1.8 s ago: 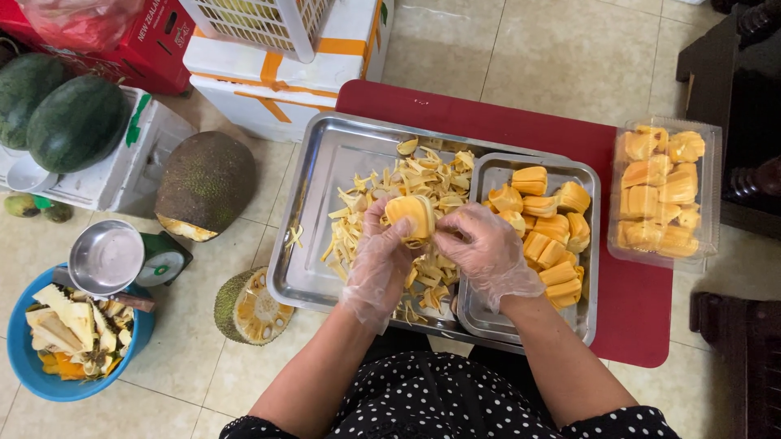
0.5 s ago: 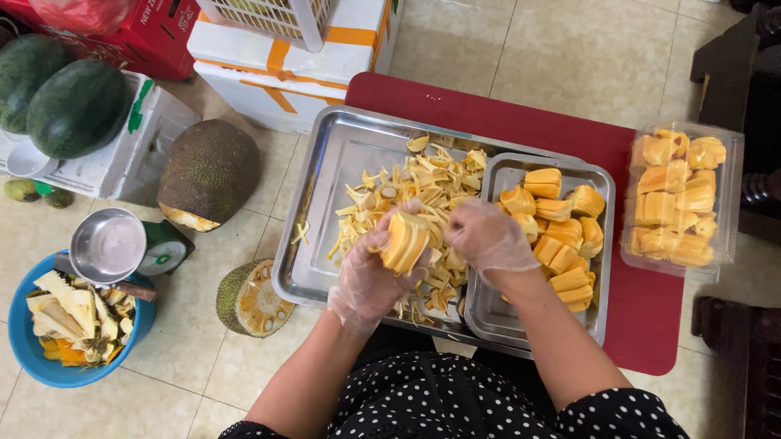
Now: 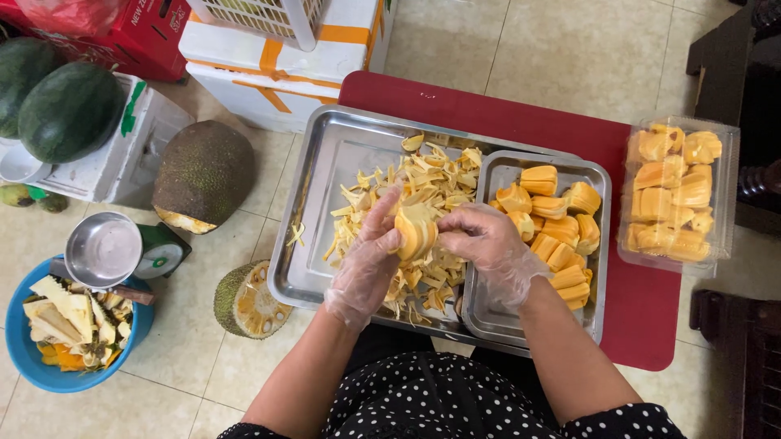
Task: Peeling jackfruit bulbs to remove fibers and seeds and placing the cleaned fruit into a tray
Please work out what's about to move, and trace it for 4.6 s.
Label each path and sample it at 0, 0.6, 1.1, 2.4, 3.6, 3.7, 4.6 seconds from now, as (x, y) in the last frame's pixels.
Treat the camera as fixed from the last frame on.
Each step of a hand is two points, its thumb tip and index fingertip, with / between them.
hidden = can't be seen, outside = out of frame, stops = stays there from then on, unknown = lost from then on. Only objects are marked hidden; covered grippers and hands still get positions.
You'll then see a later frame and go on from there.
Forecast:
large yellow jackfruit bulb: (415, 232) (417, 229) (384, 230) (401, 224) (407, 224) (398, 230) (390, 221)
left hand: (401, 228)/(398, 188) (426, 250)/(422, 200) (368, 224)/(405, 206) (384, 214)/(406, 207) (388, 206)/(410, 199) (384, 208)/(405, 206) (371, 201)/(392, 202)
right hand: (434, 240)/(436, 233) (439, 241)/(438, 243) (438, 217)/(440, 219) (408, 239)/(419, 233) (431, 228)/(436, 230) (440, 220)/(446, 223) (404, 242)/(419, 239)

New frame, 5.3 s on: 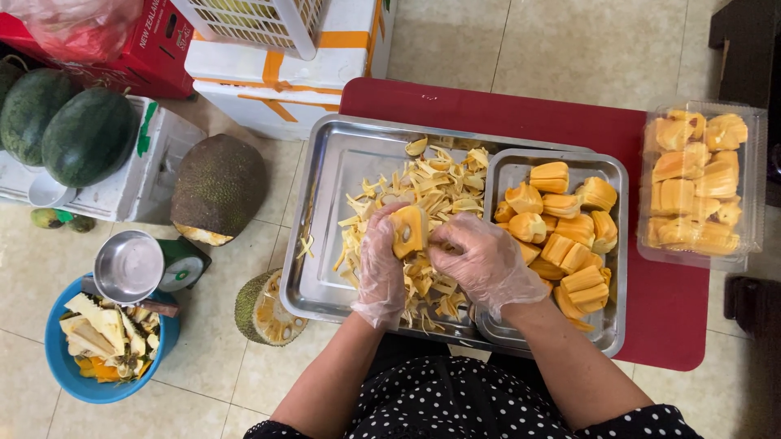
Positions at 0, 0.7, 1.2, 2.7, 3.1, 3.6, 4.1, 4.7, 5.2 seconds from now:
large yellow jackfruit bulb: (409, 230) (405, 247) (392, 236) (424, 252) (415, 251) (436, 243) (446, 231) (447, 240) (416, 242)
left hand: (387, 222)/(402, 202) (392, 222)/(410, 224) (374, 213)/(411, 213) (419, 225)/(432, 242) (407, 236)/(435, 207) (435, 268)/(409, 185) (453, 287)/(405, 193) (436, 276)/(428, 206) (433, 269)/(416, 220)
right hand: (418, 246)/(430, 243) (450, 215)/(457, 227) (435, 245)/(442, 243) (442, 243)/(445, 247) (460, 213)/(460, 210) (444, 254)/(437, 234) (458, 255)/(445, 227) (476, 251)/(443, 240) (465, 252)/(460, 232)

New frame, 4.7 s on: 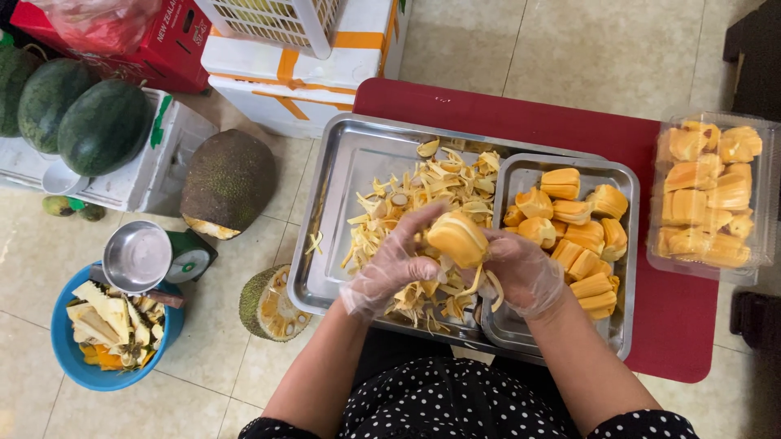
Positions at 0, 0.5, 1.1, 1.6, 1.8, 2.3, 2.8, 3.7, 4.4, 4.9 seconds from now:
large yellow jackfruit bulb: (458, 239) (428, 239) (420, 233) (446, 212) (538, 210) (586, 239) stops
left hand: (447, 274)/(440, 205) (444, 267)/(428, 219) (429, 257)/(422, 210) (448, 220)/(444, 193) (554, 237)/(541, 204) (575, 187)/(559, 174) (383, 190)/(387, 173) (392, 229)/(398, 220) (420, 279)/(426, 239) (443, 270)/(413, 220)
right hand: (486, 251)/(453, 239) (475, 252)/(470, 232) (454, 257)/(451, 235) (420, 287)/(430, 288) (409, 303)/(419, 299) (422, 310)/(425, 297) (458, 264)/(452, 247) (459, 283)/(459, 261) (476, 279)/(482, 232) (458, 253)/(455, 205)

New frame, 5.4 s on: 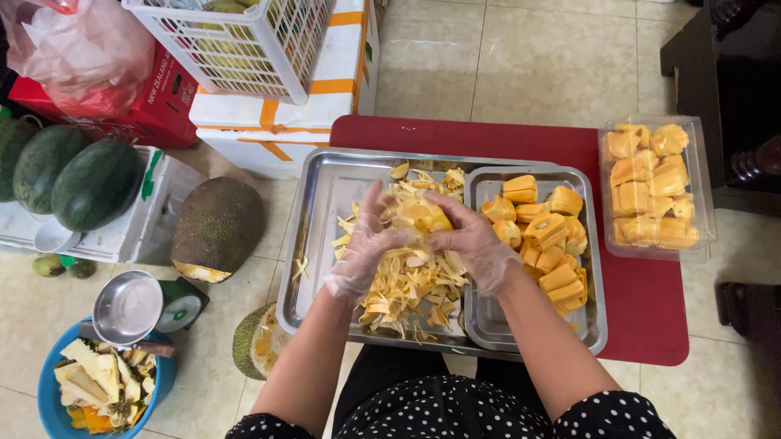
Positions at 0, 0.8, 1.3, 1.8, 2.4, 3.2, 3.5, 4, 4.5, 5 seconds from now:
small yellow jackfruit bulb: (411, 216) (410, 221) (414, 233) (395, 226) (396, 218) (403, 223) (407, 242) (404, 230) (409, 234) (412, 236)
yellow jackfruit bulb with fibers: (432, 218) (432, 221) (439, 218) (415, 220) hidden hidden (410, 209) stops
left hand: (425, 242)/(387, 178) (423, 235)/(423, 204) (408, 236)/(391, 179) (383, 237)/(363, 188) (387, 226)/(362, 178) (393, 227)/(365, 175) (397, 237)/(381, 180) (404, 236)/(378, 167) (408, 242)/(385, 170) (421, 243)/(405, 174)
right hand: (419, 248)/(424, 198) (421, 241)/(422, 206) (444, 203)/(436, 191) (416, 240)/(418, 204) (407, 228)/(416, 228) (426, 223)/(431, 227) (448, 197)/(453, 202) (421, 228)/(425, 223) (431, 231)/(431, 227) (430, 237)/(431, 233)

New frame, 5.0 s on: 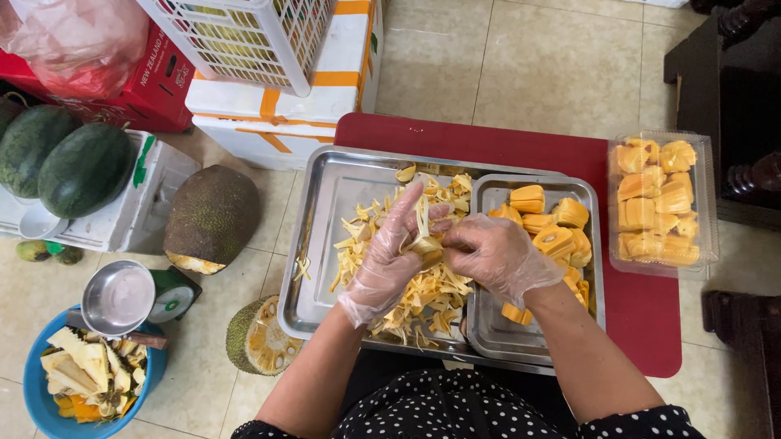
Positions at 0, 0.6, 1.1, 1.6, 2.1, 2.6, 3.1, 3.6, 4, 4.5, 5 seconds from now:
small yellow jackfruit bulb: (425, 250) (428, 244) (426, 244) (408, 231) (392, 226) (413, 228) (417, 226) (421, 228) (409, 234) (409, 221) (409, 221)
left hand: (433, 257)/(419, 185) (439, 250)/(412, 182) (431, 253)/(399, 179) (398, 230)/(388, 180) (381, 205)/(387, 187) (391, 212)/(403, 198) (416, 223)/(415, 207) (429, 226)/(423, 210) (403, 226)/(415, 209) (401, 214)/(399, 202) (404, 213)/(399, 203)
right hand: (441, 250)/(443, 246) (436, 238)/(441, 238) (444, 240)/(444, 244) (454, 235)/(454, 233) (437, 234)/(434, 232) (411, 249)/(423, 240) (424, 248)/(429, 235) (445, 229)/(451, 236) (463, 219)/(474, 227) (413, 240)/(426, 237) (419, 238)/(428, 235)

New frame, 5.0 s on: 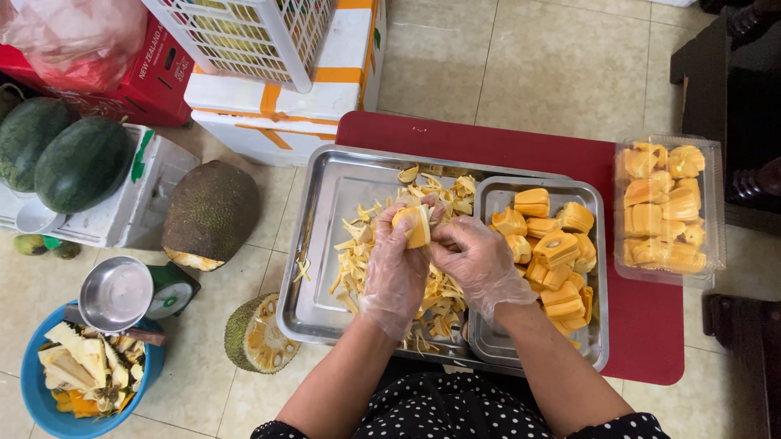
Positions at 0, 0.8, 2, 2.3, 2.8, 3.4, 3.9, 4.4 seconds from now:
small yellow jackfruit bulb: (412, 226) (423, 236) (422, 233) (428, 236) (425, 266) (391, 241) (385, 239) (411, 259)
left hand: (407, 218)/(402, 207) (427, 242)/(418, 202) (421, 244)/(417, 206) (425, 242)/(427, 210) (419, 263)/(432, 219) (369, 223)/(397, 207) (371, 232)/(378, 212) (398, 251)/(395, 220)
right hand: (422, 243)/(432, 241) (466, 217)/(468, 227) (437, 247)/(440, 246) (443, 247)/(445, 249) (464, 212)/(474, 222) (437, 256)/(425, 245) (424, 290)/(414, 271) (424, 272)/(438, 202)

